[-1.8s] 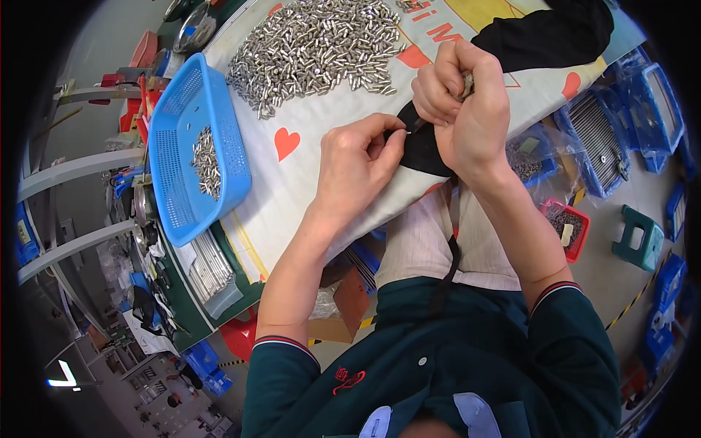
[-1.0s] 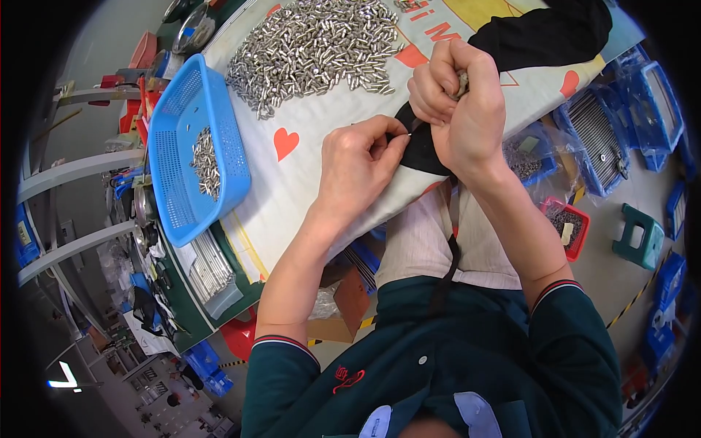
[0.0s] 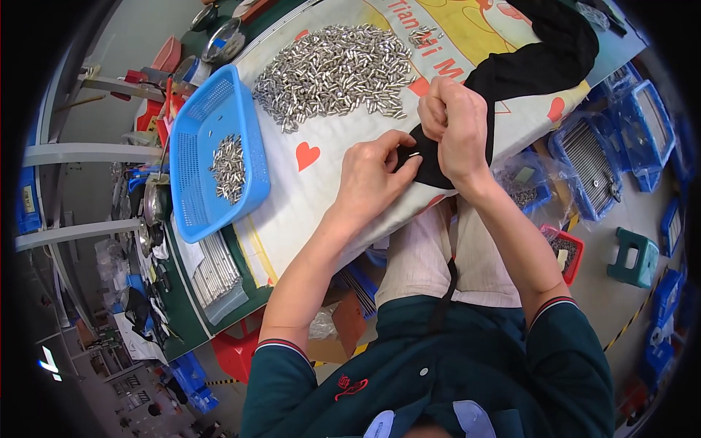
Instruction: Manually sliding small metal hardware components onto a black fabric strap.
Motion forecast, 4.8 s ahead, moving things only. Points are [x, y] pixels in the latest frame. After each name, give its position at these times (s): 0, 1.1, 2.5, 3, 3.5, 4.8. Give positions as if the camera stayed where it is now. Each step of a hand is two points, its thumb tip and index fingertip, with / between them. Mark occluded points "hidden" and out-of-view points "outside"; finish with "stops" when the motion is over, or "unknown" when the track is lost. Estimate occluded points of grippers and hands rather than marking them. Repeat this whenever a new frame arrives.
cloth-wrapped hand tool with metal tip: [446, 118] [460, 114] [463, 116] [463, 114] [461, 116] [468, 124]
small silver metal sleeve: hidden hidden [320, 114] [345, 116] [348, 120] [421, 154]
left hand: [409, 160]/[406, 152] [315, 108]/[328, 118] [310, 110]/[322, 112] [338, 117]/[348, 111] [345, 119]/[356, 114] [412, 159]/[409, 157]
right hand: [441, 81]/[444, 118] [450, 79]/[456, 118] [459, 78]/[457, 117] [460, 77]/[457, 114] [456, 81]/[457, 118] [462, 90]/[463, 127]

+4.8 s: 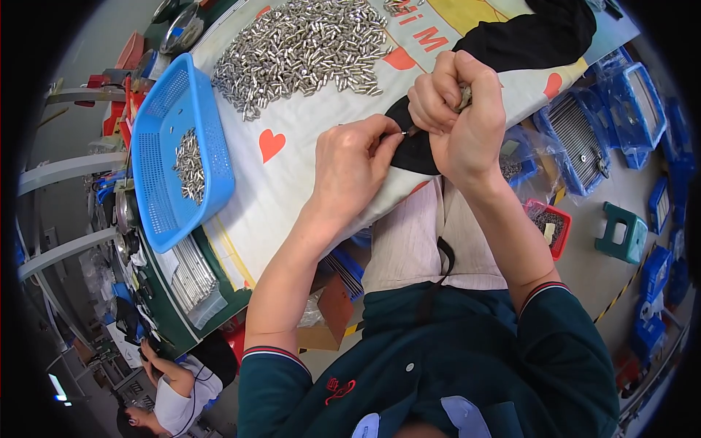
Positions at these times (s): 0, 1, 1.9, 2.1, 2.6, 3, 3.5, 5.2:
cloth-wrapped hand tool with metal tip: [462, 99] [445, 105] [450, 83] [445, 84] [449, 84] [453, 85] [453, 83] [450, 95]
small silver metal sleeve: [403, 134] [402, 133] [399, 122] [340, 96] [342, 101] hidden hidden hidden
small silver metal sleeve: hidden hidden hidden hidden hidden hidden [317, 93] [393, 132]
left hand: [393, 139]/[389, 136] [393, 141]/[389, 138] [392, 126]/[390, 124] [332, 103]/[345, 95] [328, 102]/[343, 92] [288, 92]/[300, 103] [311, 105]/[308, 98] [383, 139]/[380, 135]
right hand: [454, 58]/[455, 103] [439, 59]/[439, 106] [442, 42]/[441, 84] [440, 43]/[439, 87] unknown

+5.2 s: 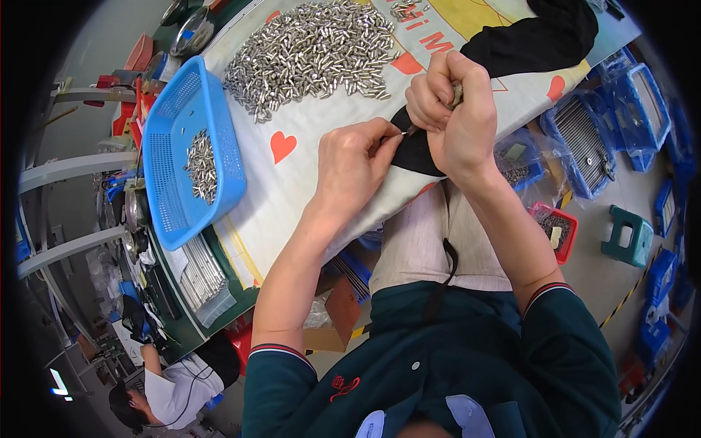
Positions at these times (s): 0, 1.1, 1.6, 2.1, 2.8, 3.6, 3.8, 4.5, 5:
cloth-wrapped hand tool with metal tip: [456, 96] [457, 76] [457, 70] [455, 78] [451, 90] [447, 95] [443, 96] [454, 94] [462, 93]
small silver metal sleeve: [402, 134] [411, 107] hidden hidden hidden hidden hidden hidden hidden
small silver metal sleeve: hidden hidden hidden hidden [338, 90] [361, 100] [407, 132] stops
left hand: [392, 140]/[389, 136] [408, 125]/[402, 123] [359, 89]/[368, 91] [346, 96]/[335, 91] [330, 90]/[341, 96] [357, 105]/[364, 104] [394, 137]/[393, 129] [398, 142]/[396, 138] [399, 141]/[394, 138]
right hand: [449, 56]/[449, 97] [445, 42]/[458, 82] [440, 42]/[454, 80] unknown

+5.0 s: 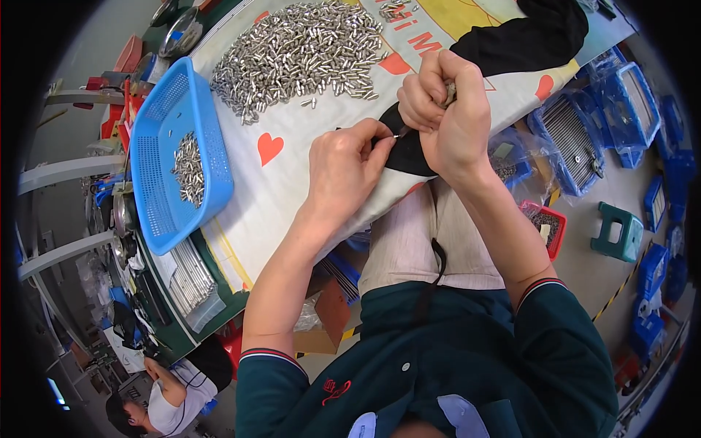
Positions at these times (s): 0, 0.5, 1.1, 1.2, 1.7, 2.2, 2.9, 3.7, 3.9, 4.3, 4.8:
cloth-wrapped hand tool with metal tip: [449, 94] [444, 98] [440, 91] [436, 100] [439, 91] [438, 91] [438, 91] [441, 91] [455, 93] [456, 97] hidden
small silver metal sleeve: [394, 137] [395, 136] [388, 125] [360, 105] [344, 102] hidden hidden hidden hidden hidden hidden
small silver metal sleeve: [306, 103] [306, 103] [306, 103] [306, 103] [306, 103] [306, 103] [343, 107] [397, 136] stops
handful of silver metal sleeves: hidden hidden [347, 143] [344, 149] [329, 139] hidden hidden hidden hidden hidden hidden
left hand: [385, 143]/[380, 140] [385, 145]/[380, 141] [377, 133]/[373, 133] [353, 113]/[359, 116] [331, 104]/[348, 93] [293, 103]/[290, 106] [336, 115]/[332, 118] [387, 145]/[383, 141] stops

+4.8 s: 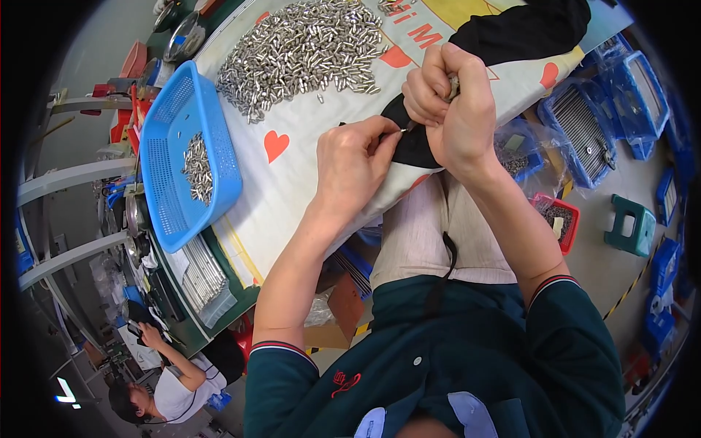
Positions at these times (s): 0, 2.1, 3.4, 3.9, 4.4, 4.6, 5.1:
cloth-wrapped hand tool with metal tip: hidden hidden [454, 92] [441, 93] stops
small silver metal sleeve: [402, 130] [322, 100] hidden hidden hidden hidden hidden
left hand: [391, 137]/[389, 135] [310, 96]/[335, 86] [326, 102]/[324, 96] [326, 100]/[325, 95] [310, 96]/[318, 84] stops

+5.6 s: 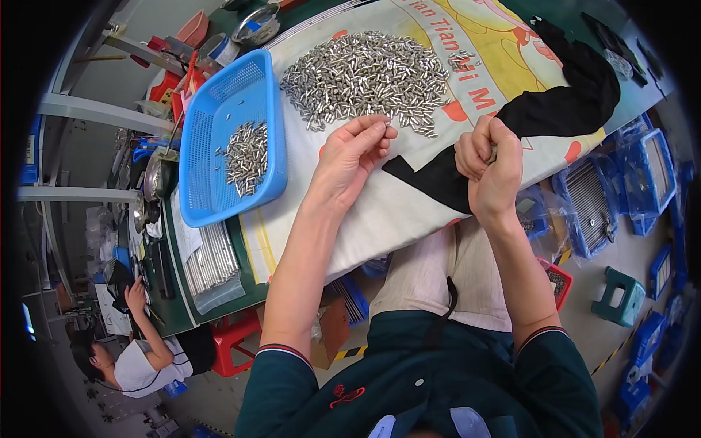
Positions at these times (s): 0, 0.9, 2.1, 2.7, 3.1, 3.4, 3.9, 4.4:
small silver metal sleeve: hidden hidden hidden hidden hidden [378, 157] [377, 157] [429, 180]
left hand: [378, 125]/[385, 121] [360, 53]/[336, 59] [349, 159]/[342, 156] [372, 159]/[368, 152] [367, 162]/[365, 153] [369, 165]/[369, 156] [371, 163]/[370, 155] [420, 183]/[418, 180]
right hand: [489, 124]/[485, 156] [478, 126]/[477, 159] [472, 126]/[475, 160] [478, 127]/[477, 160] [476, 127]/[477, 161] [482, 121]/[478, 159] unknown

